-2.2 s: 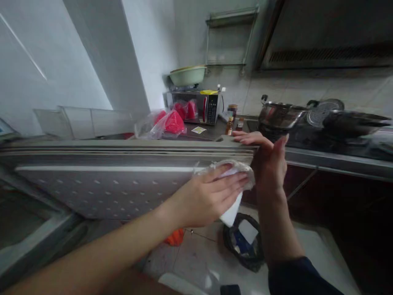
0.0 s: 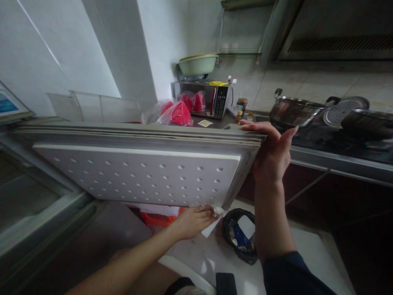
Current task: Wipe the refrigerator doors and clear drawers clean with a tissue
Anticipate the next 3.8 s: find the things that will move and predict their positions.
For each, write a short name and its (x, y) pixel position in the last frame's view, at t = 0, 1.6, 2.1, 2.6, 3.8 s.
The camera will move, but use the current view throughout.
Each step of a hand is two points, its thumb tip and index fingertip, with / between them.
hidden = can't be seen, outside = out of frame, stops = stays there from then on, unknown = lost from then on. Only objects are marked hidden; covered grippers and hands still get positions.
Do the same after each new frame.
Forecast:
white tissue: (212, 218) (99, 210) (102, 209) (147, 216) (216, 226)
refrigerator door with white dimpled liner: (144, 172) (161, 177) (160, 176) (160, 175) (147, 176)
left hand: (208, 224)/(218, 217) (99, 225)/(94, 206) (102, 211)/(108, 207) (146, 216)/(148, 211) (220, 226)/(216, 216)
right hand: (310, 127)/(251, 130) (291, 142)/(260, 133) unknown

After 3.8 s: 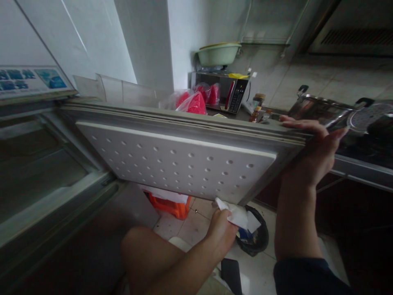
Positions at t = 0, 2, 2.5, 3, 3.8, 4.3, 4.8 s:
white tissue: (233, 214) (136, 210) (191, 193) (253, 174) (230, 134) (236, 127) (176, 132)
refrigerator door with white dimpled liner: (178, 159) (139, 177) (139, 177) (180, 159) (172, 139) (166, 134) (174, 132)
right hand: (368, 127)/(296, 130) (138, 215)/(138, 208) unknown

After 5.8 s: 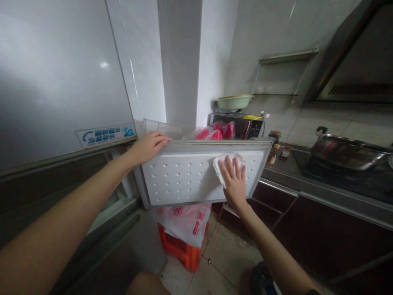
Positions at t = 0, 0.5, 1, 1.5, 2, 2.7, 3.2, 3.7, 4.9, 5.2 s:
white tissue: (227, 167) (251, 167) (252, 165) (210, 171) (152, 174) (159, 205) (157, 179) (172, 205) (184, 164) (183, 193)
right hand: (229, 179)/(220, 161) (237, 174)/(251, 158) (247, 170)/(254, 156) (207, 176)/(209, 164) (156, 178)/(145, 167) (163, 209)/(153, 205) (162, 185)/(151, 175) (175, 209)/(166, 205) (188, 173)/(175, 163) (187, 200)/(176, 192)

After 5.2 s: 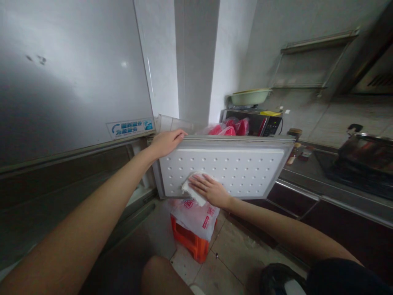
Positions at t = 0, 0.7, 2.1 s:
white tissue: (196, 188) (210, 162) (223, 199)
right hand: (200, 195)/(190, 186) (214, 168)/(204, 157) (228, 203)/(217, 197)

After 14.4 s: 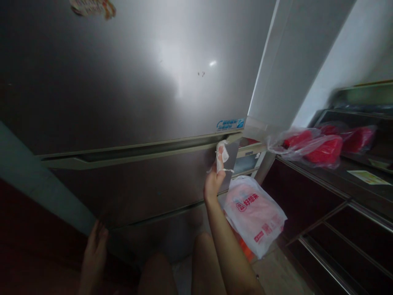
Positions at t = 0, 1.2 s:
white tissue: (222, 156) (210, 166)
right hand: (214, 166)/(214, 153) (199, 173)/(199, 157)

